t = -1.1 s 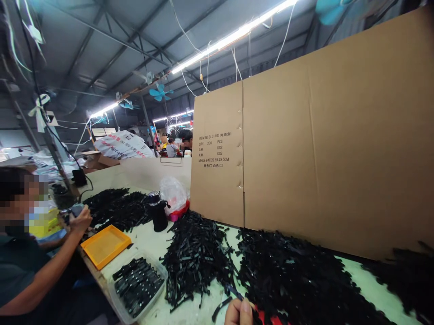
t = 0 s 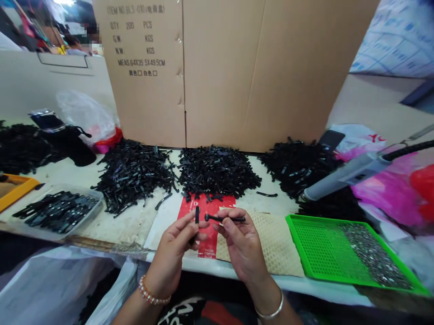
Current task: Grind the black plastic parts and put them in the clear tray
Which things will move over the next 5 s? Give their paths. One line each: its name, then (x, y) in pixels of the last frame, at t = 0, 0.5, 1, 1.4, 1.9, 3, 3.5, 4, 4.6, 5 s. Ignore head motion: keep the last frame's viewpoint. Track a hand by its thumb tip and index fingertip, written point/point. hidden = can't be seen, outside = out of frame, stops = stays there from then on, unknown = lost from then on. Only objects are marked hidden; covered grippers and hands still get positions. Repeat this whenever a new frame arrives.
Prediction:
black plastic bracket part: (197, 219) (199, 224) (213, 228) (215, 226) (219, 226) (226, 225) hidden hidden (238, 250) (241, 249)
curved black plastic strip: (224, 218) (219, 220) (213, 229) (213, 227) (221, 230) (228, 230) hidden hidden (240, 263) (243, 264)
left hand: (200, 224)/(198, 213) (201, 229)/(203, 219) (214, 237)/(214, 233) (216, 230)/(217, 236) (221, 217)/(221, 226) (222, 217)/(226, 218) unknown
right hand: (226, 220)/(229, 215) (222, 229)/(214, 215) (221, 242)/(217, 237) (222, 244)/(213, 233) (270, 196)/(263, 193) (231, 207)/(228, 202) unknown

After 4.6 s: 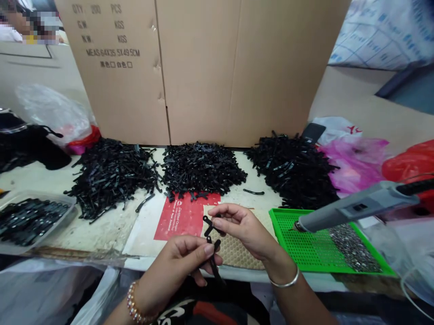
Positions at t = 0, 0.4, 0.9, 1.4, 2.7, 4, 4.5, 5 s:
black plastic bracket part: (213, 252) (216, 251) (216, 250) (216, 248) (206, 216) (198, 224) (195, 246) (214, 232)
curved black plastic strip: (214, 265) (217, 266) (216, 264) (219, 264) hidden (205, 235) (204, 264) (218, 246)
left hand: (217, 245)/(222, 262) (220, 245)/(223, 261) (220, 244)/(223, 254) (221, 242)/(222, 255) (207, 212)/(206, 205) (200, 221)/(197, 219) (200, 245)/(197, 240) (216, 230)/(211, 229)

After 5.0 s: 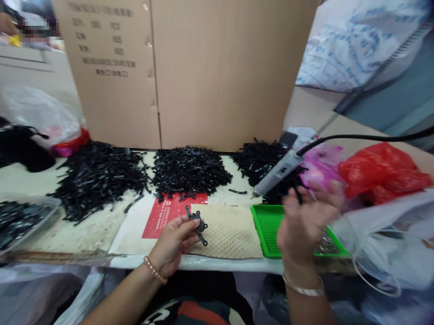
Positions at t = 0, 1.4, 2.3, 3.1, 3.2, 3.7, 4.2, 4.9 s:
grey electric screwdriver: (278, 173) (336, 209) hidden (323, 188) (313, 189) (297, 181) (298, 182) (295, 185)
black plastic bracket part: (198, 225) (246, 221) hidden (244, 222) stops
curved black plastic strip: (201, 237) (248, 231) hidden (246, 232) stops
left hand: (200, 223)/(196, 223) (250, 222)/(247, 218) unknown
right hand: (271, 195)/(307, 181) (314, 206)/(306, 205) unknown

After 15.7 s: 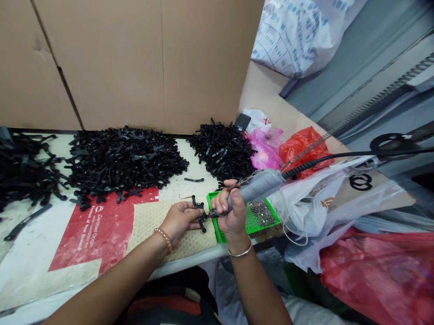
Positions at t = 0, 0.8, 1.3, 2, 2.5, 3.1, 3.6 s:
grey electric screwdriver: (254, 190) (253, 189) (250, 189) (243, 190) (284, 199) (277, 194) (275, 193)
right hand: (234, 189)/(228, 186) (231, 189)/(225, 186) (229, 191)/(224, 187) (218, 197)/(216, 194) (253, 196)/(247, 189) (258, 191)/(257, 189) (256, 192)/(255, 190)

